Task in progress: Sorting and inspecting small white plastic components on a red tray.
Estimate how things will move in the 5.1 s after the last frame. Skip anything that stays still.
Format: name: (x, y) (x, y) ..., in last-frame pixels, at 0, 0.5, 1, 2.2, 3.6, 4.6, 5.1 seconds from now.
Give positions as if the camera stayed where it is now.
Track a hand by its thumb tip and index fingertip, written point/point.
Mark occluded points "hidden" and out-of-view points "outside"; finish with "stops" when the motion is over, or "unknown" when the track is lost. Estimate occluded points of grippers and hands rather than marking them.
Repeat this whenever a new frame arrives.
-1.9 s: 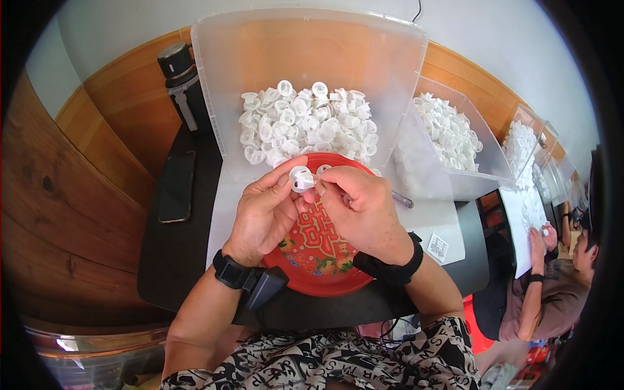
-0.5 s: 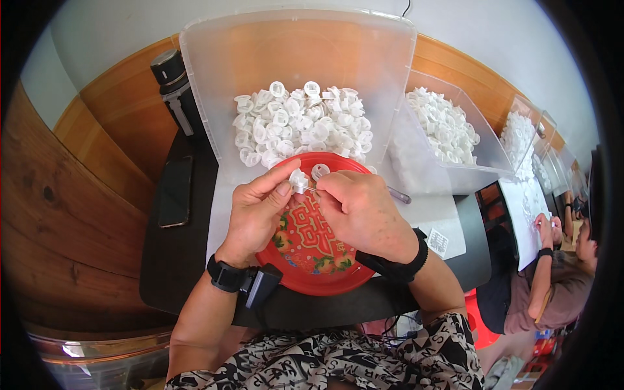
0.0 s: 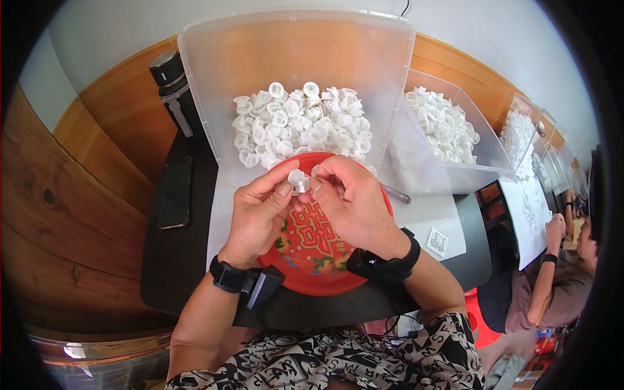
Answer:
round white plastic cap: (298, 181) (299, 181) (299, 181) (307, 190) (305, 187) hidden hidden
round white plastic cap: (317, 171) (317, 171) (317, 171) (317, 171) (317, 171) (318, 181) (311, 197)
left hand: (290, 187)/(297, 163) (290, 187)/(299, 163) (290, 187)/(299, 163) (293, 191)/(298, 186) (302, 201)/(301, 175) (292, 189)/(294, 179) (308, 196)/(313, 186)
right hand: (318, 186)/(316, 184) (317, 183)/(317, 183) (318, 184)/(316, 185) (320, 186)/(312, 185) (323, 189)/(320, 185) (324, 181)/(322, 178) (316, 211)/(315, 199)

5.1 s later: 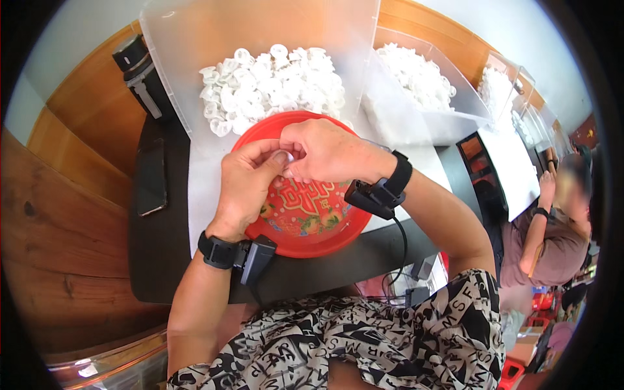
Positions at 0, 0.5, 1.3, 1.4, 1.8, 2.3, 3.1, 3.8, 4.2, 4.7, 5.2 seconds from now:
round white plastic cap: (288, 157) (280, 160) (273, 152) (272, 152) (266, 150) (274, 142) (270, 136) (262, 142) (260, 145) (264, 144) (256, 139)
left hand: (284, 156)/(287, 145) (281, 156)/(285, 150) (271, 151)/(276, 144) (270, 150)/(275, 143) (260, 147)/(255, 139) (259, 145)/(265, 133) (256, 133)/(267, 127) (259, 152)/(259, 127) (248, 148)/(248, 134) stops
right hand: (294, 171)/(292, 159) (348, 222)/(351, 211) (349, 217)/(349, 213) (347, 216)/(347, 212) (317, 163)/(315, 160) (286, 127)/(288, 128) (284, 116)/(279, 123) (281, 127)/(271, 126) (278, 134)/(271, 133) stops

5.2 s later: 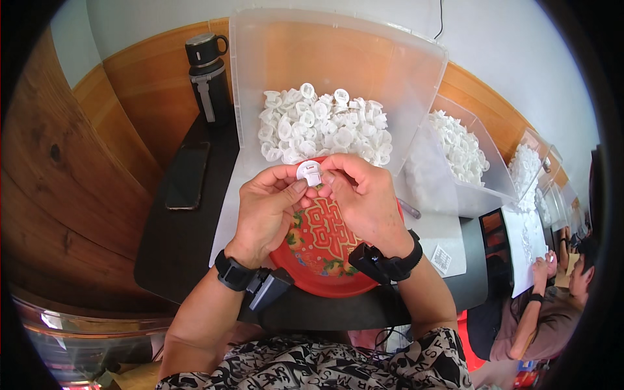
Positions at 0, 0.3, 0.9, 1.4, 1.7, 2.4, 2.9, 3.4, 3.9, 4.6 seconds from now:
right hand: (331, 176)/(324, 172) (333, 180)/(331, 174) (329, 184)/(331, 176) (330, 185)/(331, 178) (330, 185)/(331, 179) (326, 186)/(331, 182) (326, 187)/(331, 182) (329, 193)/(329, 178) (328, 196)/(326, 180) (326, 191)/(330, 184)

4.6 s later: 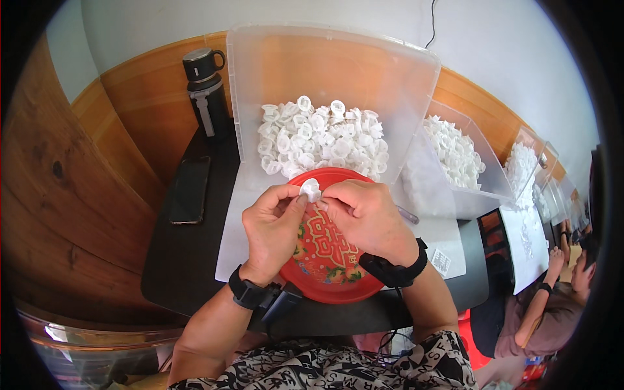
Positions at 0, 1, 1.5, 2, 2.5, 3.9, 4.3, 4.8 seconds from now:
round white plastic cap: (310, 190) (323, 197) (322, 200) (321, 205) (317, 206) (325, 221) (314, 208) (320, 207)
left hand: (301, 198)/(302, 190) (317, 213)/(316, 195) (327, 223)/(313, 188) (326, 226)/(315, 194) (323, 223)/(314, 199) (326, 220)/(331, 205) (311, 206)/(322, 192) (311, 207)/(329, 186)
right hand: (326, 204)/(329, 197) (338, 192)/(330, 193) (336, 195)/(332, 190) (334, 202)/(331, 198) (332, 205)/(329, 202) (372, 322)/(364, 302) unknown

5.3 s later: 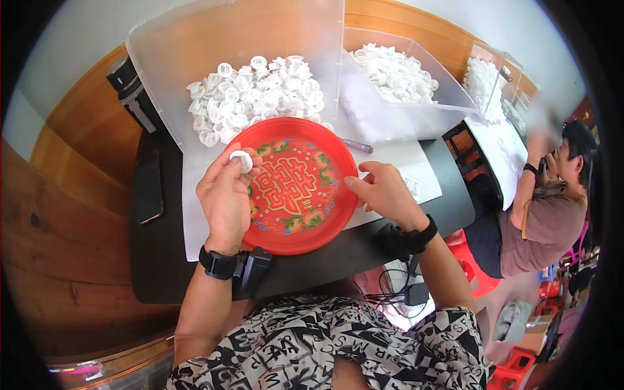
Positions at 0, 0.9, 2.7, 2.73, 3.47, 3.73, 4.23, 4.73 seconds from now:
round white plastic cap: (241, 162) (237, 160) (257, 164) (257, 164) (266, 170) (263, 170) (240, 156) (243, 158)
round red patterned tray: (288, 184) (433, 193) stops
small purple-handled screwdriver: (357, 145) (357, 145) (316, 149) (316, 148) (266, 151) (265, 150) (262, 162) (261, 163)
left hand: (235, 162)/(240, 145) (233, 160)/(239, 146) (250, 167)/(257, 156) (251, 167)/(258, 155) (259, 173)/(261, 158) (257, 174)/(256, 157) (239, 165)/(234, 145) (243, 169)/(239, 147)
right hand: (352, 184)/(360, 182) (474, 220)/(473, 213) (329, 156)/(328, 155) (330, 155)/(329, 155) (274, 171)/(279, 171) (272, 173)/(276, 176) (281, 176)/(267, 157) (284, 180)/(263, 152)

